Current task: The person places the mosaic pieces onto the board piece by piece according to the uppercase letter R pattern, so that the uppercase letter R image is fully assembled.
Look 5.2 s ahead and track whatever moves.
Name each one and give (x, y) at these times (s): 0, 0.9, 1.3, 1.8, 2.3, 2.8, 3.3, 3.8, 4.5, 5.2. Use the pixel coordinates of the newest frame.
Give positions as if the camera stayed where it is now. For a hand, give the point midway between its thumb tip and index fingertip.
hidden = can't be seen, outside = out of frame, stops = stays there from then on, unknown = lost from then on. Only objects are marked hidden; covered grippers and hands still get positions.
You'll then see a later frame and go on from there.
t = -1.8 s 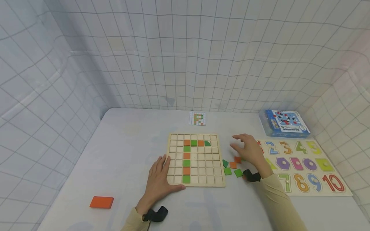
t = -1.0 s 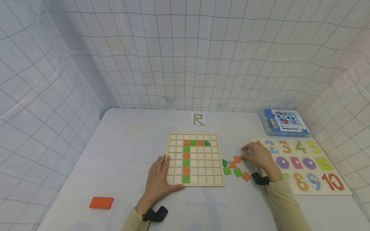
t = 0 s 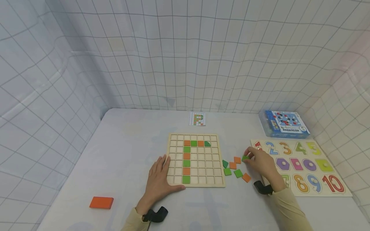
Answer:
light green square tile: (245, 158) (220, 150) (210, 149) stops
right hand: (238, 159) (215, 150) (205, 150) (202, 150) (202, 150) (203, 151) (202, 150) (211, 147) (220, 156) (219, 164)

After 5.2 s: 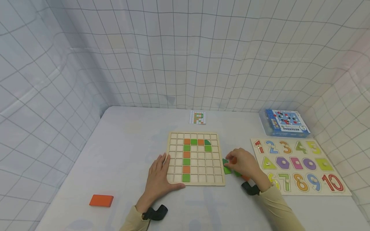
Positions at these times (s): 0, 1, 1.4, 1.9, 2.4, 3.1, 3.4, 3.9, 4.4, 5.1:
dark green quarter-circle tile: (225, 162) (225, 160) (225, 159) (218, 154) (210, 155) stops
right hand: (219, 163) (219, 162) (220, 160) (214, 155) (205, 154) (200, 153) (200, 154) (200, 152) (213, 145) (228, 149)

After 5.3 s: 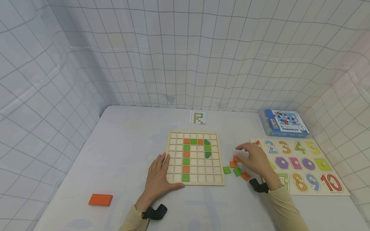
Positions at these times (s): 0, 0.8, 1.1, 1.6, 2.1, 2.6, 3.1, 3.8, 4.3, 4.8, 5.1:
orange square tile: (236, 158) (236, 158) (236, 158) (236, 158) (236, 158) (234, 157) (216, 153) (201, 154) stops
right hand: (229, 153) (231, 159) (231, 159) (230, 159) (230, 159) (228, 159) (209, 154) (195, 154) stops

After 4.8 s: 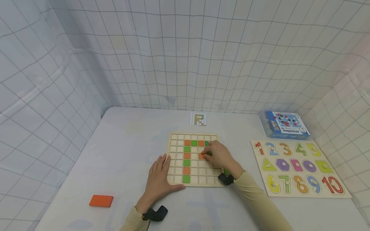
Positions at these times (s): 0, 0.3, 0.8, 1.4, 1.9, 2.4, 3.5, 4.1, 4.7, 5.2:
light green square tile: (227, 173) (227, 173) (227, 173) (227, 173) (227, 173) (227, 173) (228, 172) (229, 173) (224, 165) (206, 153)
right hand: (196, 156) (196, 156) (196, 155) (205, 151) (216, 155) (220, 164) (221, 172) (223, 174) (220, 166) (202, 154)

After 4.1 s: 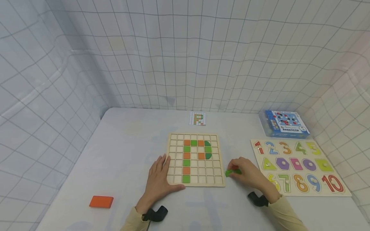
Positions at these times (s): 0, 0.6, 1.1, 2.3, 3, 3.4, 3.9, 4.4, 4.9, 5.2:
light green square tile: (229, 173) (224, 165) (206, 153) (194, 155) stops
right hand: (223, 173) (220, 166) (201, 154) (188, 155) (190, 156) (190, 157) (194, 153) (208, 151) (220, 154) (223, 160)

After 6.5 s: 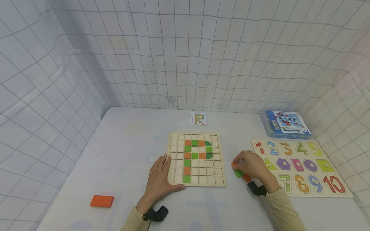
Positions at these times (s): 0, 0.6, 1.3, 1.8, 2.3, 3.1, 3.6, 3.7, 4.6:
orange square tile: (234, 166) (234, 165) (216, 158) (200, 162) (195, 163) stops
right hand: (227, 166) (227, 167) (208, 159) (194, 162) (189, 162) (189, 162) (190, 163) (190, 163) (204, 161)

